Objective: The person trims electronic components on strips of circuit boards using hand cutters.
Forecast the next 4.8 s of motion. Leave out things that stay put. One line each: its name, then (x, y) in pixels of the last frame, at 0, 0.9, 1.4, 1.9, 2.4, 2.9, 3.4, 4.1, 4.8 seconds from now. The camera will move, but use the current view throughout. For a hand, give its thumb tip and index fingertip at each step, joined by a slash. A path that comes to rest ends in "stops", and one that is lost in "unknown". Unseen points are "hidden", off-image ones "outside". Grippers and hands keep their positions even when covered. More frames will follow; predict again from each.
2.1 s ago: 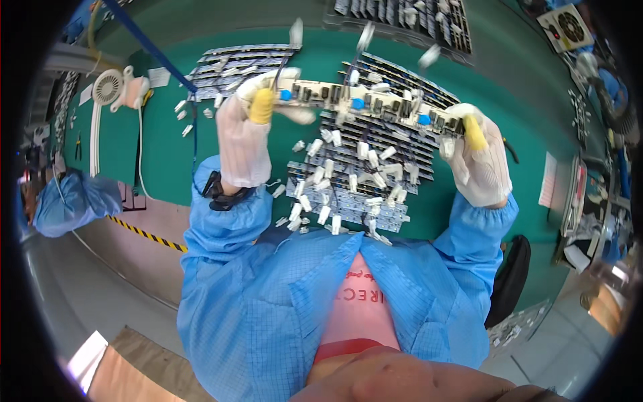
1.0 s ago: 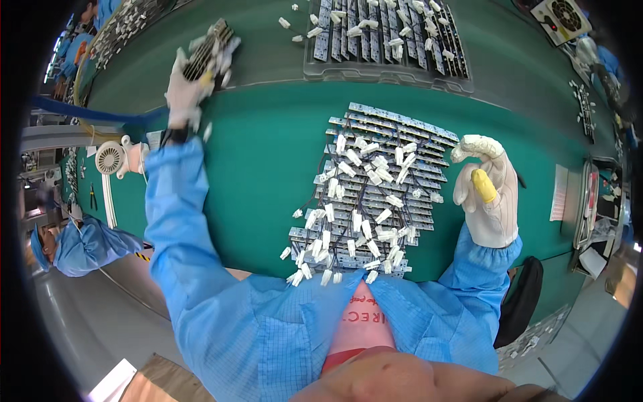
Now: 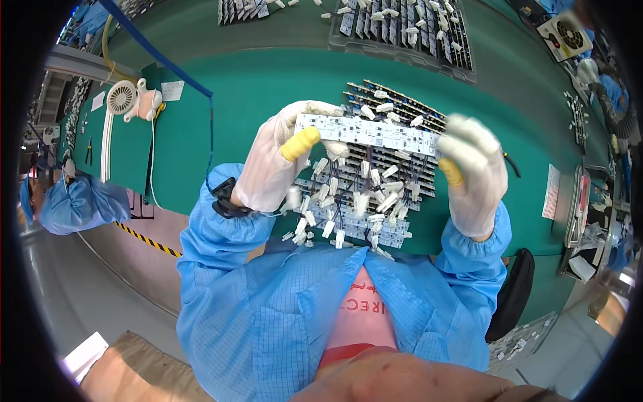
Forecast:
circuit board strip with white connectors: (370, 133) (397, 150) (386, 152) (386, 148) (385, 151) (385, 149) (380, 145) (378, 142) (377, 138)
left hand: (313, 121)/(336, 111) (322, 169)/(321, 126) (303, 162)/(303, 116) (285, 134)/(281, 101) (284, 125)/(288, 102) (278, 120)/(287, 103) (279, 128)/(284, 101) (304, 149)/(304, 113) (302, 147)/(305, 111)
right hand: (439, 157)/(447, 137) (492, 167)/(472, 135) (478, 172)/(466, 141) (457, 182)/(455, 144) (465, 182)/(456, 150) (464, 193)/(451, 146) (473, 181)/(452, 140) (489, 177)/(460, 126) (484, 170)/(457, 129)

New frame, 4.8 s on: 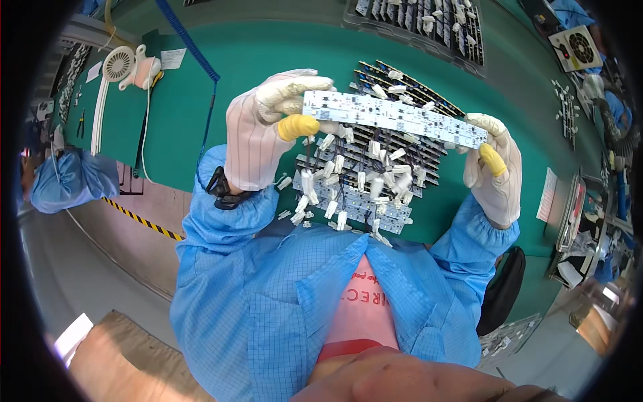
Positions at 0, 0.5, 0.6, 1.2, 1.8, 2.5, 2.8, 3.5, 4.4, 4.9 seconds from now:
circuit board strip with white connectors: (396, 116) (391, 114) (384, 119) (385, 120) (387, 117) (378, 101) (253, 62) (260, 60) stops
circuit board strip with white connectors: hidden hidden hidden hidden hidden (421, 81) (416, 85) (404, 129) (391, 123) (387, 117)
left hand: (317, 116)/(320, 81) (310, 85)/(309, 57) (304, 79)/(305, 57) (307, 131)/(315, 81) (287, 95)/(308, 67) (278, 72)/(306, 60) (207, 57)/(214, 47) (352, 137)/(356, 95) (306, 119)/(309, 81) (294, 78)/(304, 69)
right hand: (499, 161)/(469, 119) (487, 179)/(464, 126) (477, 181)/(456, 130) (483, 138)/(461, 109) (488, 156)/(460, 145) (473, 128)/(460, 101) (460, 101)/(461, 92) (485, 143)/(471, 117) (495, 155)/(470, 123) (476, 156)/(464, 128)

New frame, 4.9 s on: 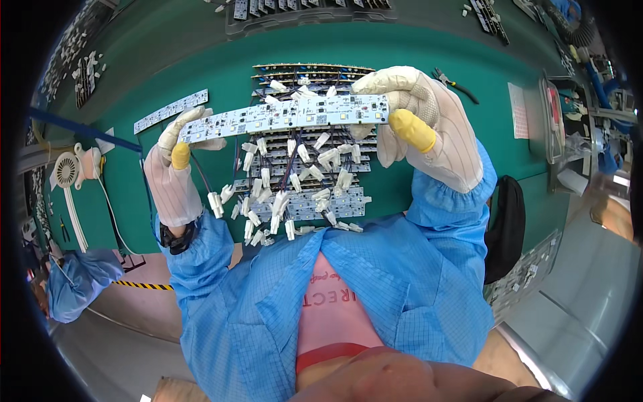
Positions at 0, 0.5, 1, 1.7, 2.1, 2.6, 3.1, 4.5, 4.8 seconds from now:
circuit board strip with white connectors: (283, 115) (273, 116) (268, 119) (270, 120) (271, 139) (266, 166) (297, 148) (161, 93) (163, 93)
left hand: (182, 127)/(196, 107) (190, 145)/(186, 110) (175, 153)/(189, 116) (200, 155)/(201, 123) (200, 165)/(191, 126) (195, 220)/(187, 163) (219, 213)/(218, 171) (123, 113)/(127, 103) (127, 107)/(121, 94)
right hand: (384, 115)/(363, 87) (399, 105)/(374, 75) (399, 102)/(369, 76) (423, 95)/(373, 67) (420, 176)/(382, 94) (393, 164)/(370, 114) (408, 121)/(387, 99) (386, 76)/(389, 40) (431, 12)/outside

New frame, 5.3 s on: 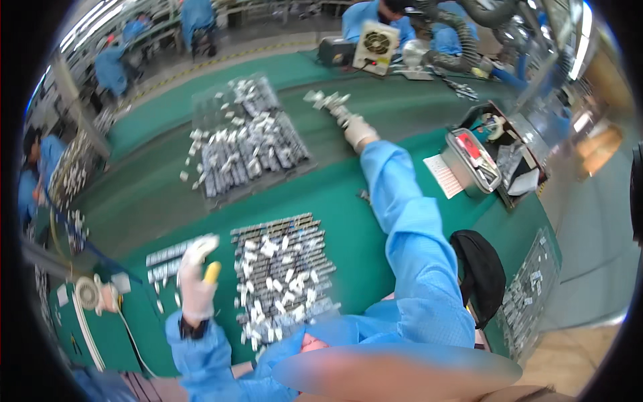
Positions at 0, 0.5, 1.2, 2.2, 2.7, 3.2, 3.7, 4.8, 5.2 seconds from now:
bunch of circuit board strips: (337, 111) (263, 205) (272, 210) stops
circuit board strip with white connectors: hidden (269, 192) (278, 189) (275, 175) (269, 237) (266, 241) (259, 247) (262, 247) (263, 234)
left hand: (216, 257)/(218, 236) (296, 291)/(286, 249) (301, 289)/(285, 255) (187, 245)/(207, 220) (233, 266)/(227, 240) (235, 272)/(221, 248) (214, 265)/(209, 245) (219, 265)/(218, 250) (211, 259)/(209, 241)
right hand: (361, 122)/(362, 120) (307, 203)/(290, 193) (310, 185)/(309, 179) (330, 190)/(320, 179) (318, 205)/(313, 200) (326, 204)/(318, 197) (319, 221)/(313, 207) (461, 179)/(486, 96) (443, 152)/(442, 82)

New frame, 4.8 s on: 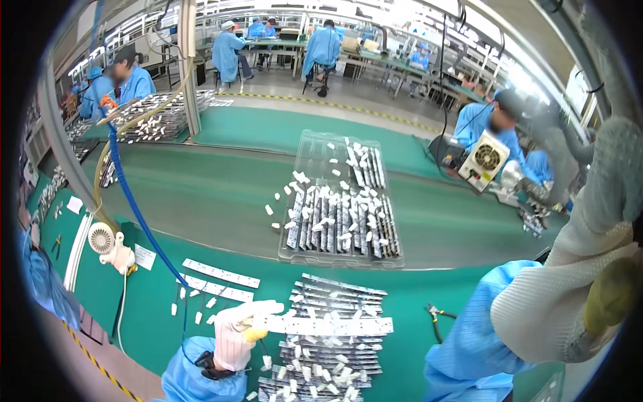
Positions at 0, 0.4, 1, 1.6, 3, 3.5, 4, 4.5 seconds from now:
circuit board strip with white connectors: (323, 326) (329, 313) (331, 327) (334, 336) (328, 325) (340, 323) (333, 326) (325, 327)
yellow and black hand cutters: (437, 319) (437, 319) (439, 311) (361, 331) (440, 309) stops
left hand: (271, 323)/(275, 307) (264, 312)/(269, 295) (285, 329)/(285, 311) (301, 341)/(296, 320) (278, 341)/(273, 310) (272, 317)/(267, 293) (283, 336)/(279, 305) (277, 333)/(276, 304)
right hand: (534, 325)/(577, 258) (530, 300)/(550, 237) (436, 324)/(442, 306) (360, 348)/(367, 317) (400, 323)/(392, 306) (402, 333)/(386, 314) (408, 322)/(394, 302) (403, 322)/(395, 302)

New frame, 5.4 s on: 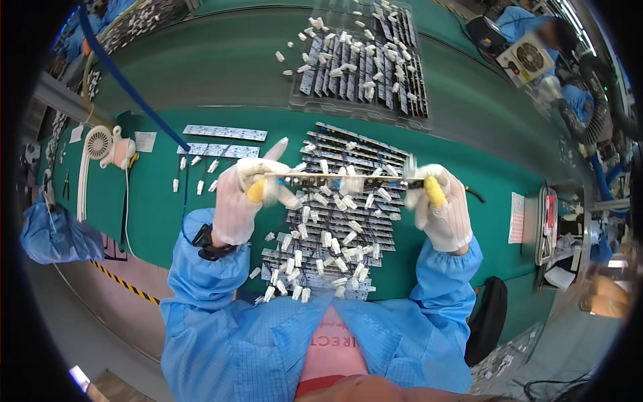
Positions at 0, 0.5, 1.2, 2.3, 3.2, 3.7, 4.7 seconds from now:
circuit board strip with white connectors: (342, 180) (337, 178) (237, 116) (227, 123) stops
circuit board strip with white connectors: hidden (358, 135) (358, 135) (346, 188) (340, 190) (337, 186) (339, 178)
left hand: (271, 181)/(279, 169) (253, 155)/(270, 151) (186, 113)/(195, 102) (290, 189)/(303, 173) (271, 196)/(275, 164) (268, 171)/(265, 145) (273, 178)/(268, 149)
right hand: (419, 181)/(410, 178) (431, 192)/(408, 187) (398, 145)/(397, 129) (411, 183)/(408, 161) (431, 199)/(414, 179) (433, 210)/(408, 182) (420, 200)/(410, 173)

